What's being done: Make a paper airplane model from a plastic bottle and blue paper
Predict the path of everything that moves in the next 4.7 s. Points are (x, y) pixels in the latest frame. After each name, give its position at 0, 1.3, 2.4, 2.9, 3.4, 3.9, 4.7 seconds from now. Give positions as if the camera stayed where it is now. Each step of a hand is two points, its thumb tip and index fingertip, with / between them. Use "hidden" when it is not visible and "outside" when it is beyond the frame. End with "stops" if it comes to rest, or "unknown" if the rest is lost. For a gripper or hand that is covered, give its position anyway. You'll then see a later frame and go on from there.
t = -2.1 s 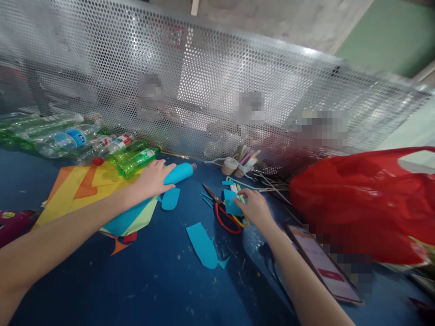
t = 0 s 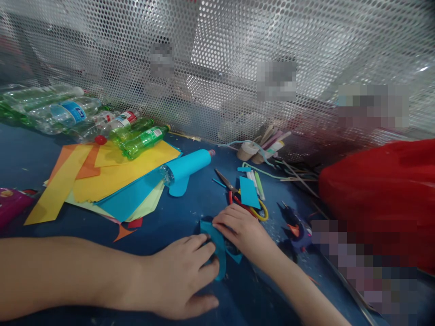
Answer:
rounded blue paper wing: (215, 246) (214, 251) (210, 251) (206, 244) (208, 247) (209, 243) (211, 244)
left hand: (219, 304)/(220, 263) (210, 230)/(208, 215) (204, 224)/(205, 222) (205, 219)/(209, 213) (207, 220)/(210, 220) (206, 217)/(209, 220) (211, 224)/(211, 215)
right hand: (215, 222)/(211, 226) (219, 219)/(216, 219) (220, 229)/(216, 227) (219, 225)/(213, 221) (222, 224)/(214, 223) (224, 223)/(225, 222) (221, 223)/(215, 225)

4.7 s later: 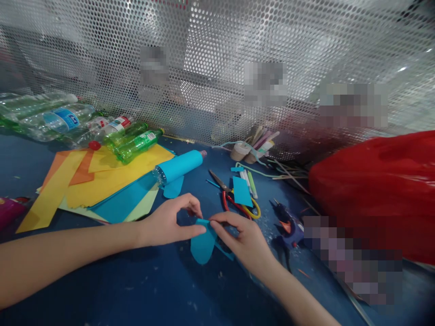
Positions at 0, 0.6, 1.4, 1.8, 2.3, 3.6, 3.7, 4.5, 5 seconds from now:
rounded blue paper wing: (203, 243) (203, 243) (204, 240) (202, 242) (203, 240) (204, 237) (204, 237) (205, 232) (199, 236)
thin blue paper strip: (204, 222) (204, 223) (206, 219) (206, 219) (207, 217) (206, 216) (206, 215) (209, 211) (204, 214)
left hand: (203, 223)/(203, 214) (197, 223)/(200, 223) (195, 197)/(190, 220) (203, 220)/(204, 221) (203, 217)/(204, 218) (187, 206)/(195, 212) (184, 202)/(189, 212) (201, 212)/(203, 207) (199, 211)/(200, 212)
right hand: (213, 222)/(207, 224) (212, 225)/(205, 226) (215, 221)/(209, 224) (211, 224)/(206, 221) (213, 222)/(204, 219) (215, 217)/(206, 217) (215, 217)/(206, 218) (217, 212)/(212, 217) (211, 218)/(206, 220)

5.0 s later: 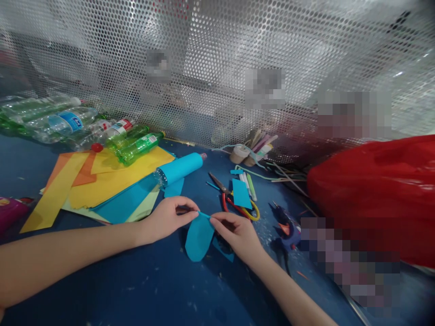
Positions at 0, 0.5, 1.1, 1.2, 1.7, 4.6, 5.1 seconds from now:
plastic bottle wrapped in blue paper: (181, 168) (181, 168) (172, 158) (178, 166) stops
rounded blue paper wing: (199, 237) (202, 213) (206, 214) stops
rounded blue paper wing: (174, 188) (174, 188) (176, 184) (173, 178) (175, 183) (195, 233) (190, 211)
dark blue hot glue gun: (290, 233) (290, 233) (290, 233) (290, 233) (290, 233) (286, 183) (254, 193)
thin blue paper strip: (205, 216) (209, 200) (208, 197) (208, 197) (208, 197) (208, 197) hidden
left hand: (199, 213)/(201, 214) (188, 194)/(192, 195) (179, 191)/(180, 176) (177, 196)/(181, 181) (176, 172)/(185, 166) (199, 246)/(209, 220) (196, 204)/(196, 201)
right hand: (211, 219)/(207, 221) (217, 203)/(212, 201) (233, 193)/(228, 191) (239, 192)/(235, 190) (233, 196)/(227, 194) (260, 195)/(259, 193) (247, 197)/(234, 200)

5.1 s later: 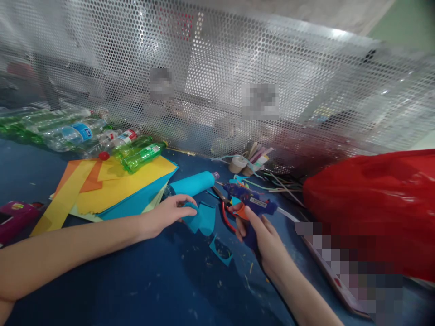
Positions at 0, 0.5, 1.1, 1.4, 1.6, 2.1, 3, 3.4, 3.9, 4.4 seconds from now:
dark blue hot glue gun: (250, 201) (245, 213) (228, 229) (224, 230) (227, 229) (225, 231) (231, 227) (226, 229) (233, 226) (251, 208)
left hand: (197, 211)/(197, 208) (198, 208)/(194, 199) (200, 202)/(206, 204) (198, 202)/(206, 206) (199, 201)/(207, 206) (200, 202)/(207, 210) (197, 201)/(204, 208) (197, 202)/(201, 212) (196, 200)/(198, 210) (193, 199)/(195, 197)
right hand: (244, 205)/(233, 208) (232, 217)/(227, 219) (215, 236)/(215, 238) (212, 239)/(213, 237) (214, 237)/(215, 237) (211, 239)/(214, 241) (217, 233)/(219, 222) (214, 235)/(214, 233) (220, 234)/(221, 222) (241, 212)/(231, 217)

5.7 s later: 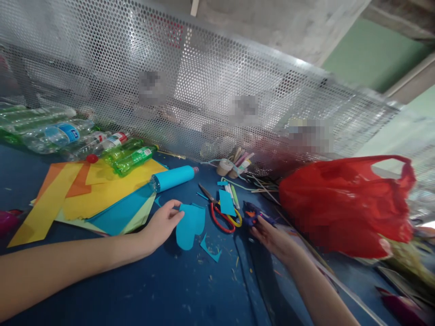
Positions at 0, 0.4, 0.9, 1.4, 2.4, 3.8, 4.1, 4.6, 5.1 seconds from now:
thin blue paper strip: (202, 196) (202, 196) (202, 196) (200, 191) (185, 202) (190, 198) stops
left hand: (186, 210)/(185, 208) (186, 209)/(186, 208) (189, 215)/(185, 211) (188, 210)/(187, 209) (189, 208)/(195, 205) (186, 200)/(192, 201) (186, 200)/(192, 200) (185, 201)/(185, 199) (187, 201)/(189, 203)
right hand: (253, 218)/(255, 218) (257, 233)/(259, 234) (209, 197)/(207, 198) (205, 194)/(203, 196) (194, 204)/(193, 208) (198, 204)/(195, 199) (194, 204)/(193, 203) (195, 203)/(192, 199) (196, 204)/(194, 203)

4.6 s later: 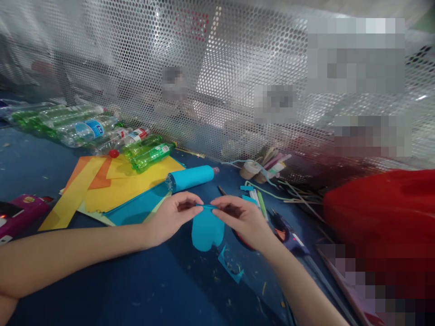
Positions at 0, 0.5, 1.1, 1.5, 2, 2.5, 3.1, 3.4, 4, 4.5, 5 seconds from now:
rounded blue paper wing: (203, 229) (204, 233) (199, 236) (199, 237) (200, 239) (202, 240) (202, 244) (203, 243) (206, 234) (204, 231) (203, 233)
left hand: (203, 207)/(202, 204) (204, 208)/(207, 210) (206, 219)/(211, 222) (203, 215)/(208, 216) (206, 220)/(210, 211) (203, 215)/(204, 217) (203, 217)/(203, 219) (203, 216)/(203, 219) (200, 210)/(202, 213) (198, 207)/(200, 210) (196, 200)/(201, 210)
right hand: (214, 210)/(211, 204) (216, 212)/(213, 211) (210, 217)/(210, 222) (212, 217)/(208, 219) (216, 220)/(208, 220) (215, 219)/(207, 218) (209, 221)/(207, 223) (208, 219)/(206, 221) (213, 215)/(208, 214) (219, 208)/(207, 208) (207, 213)/(206, 219)

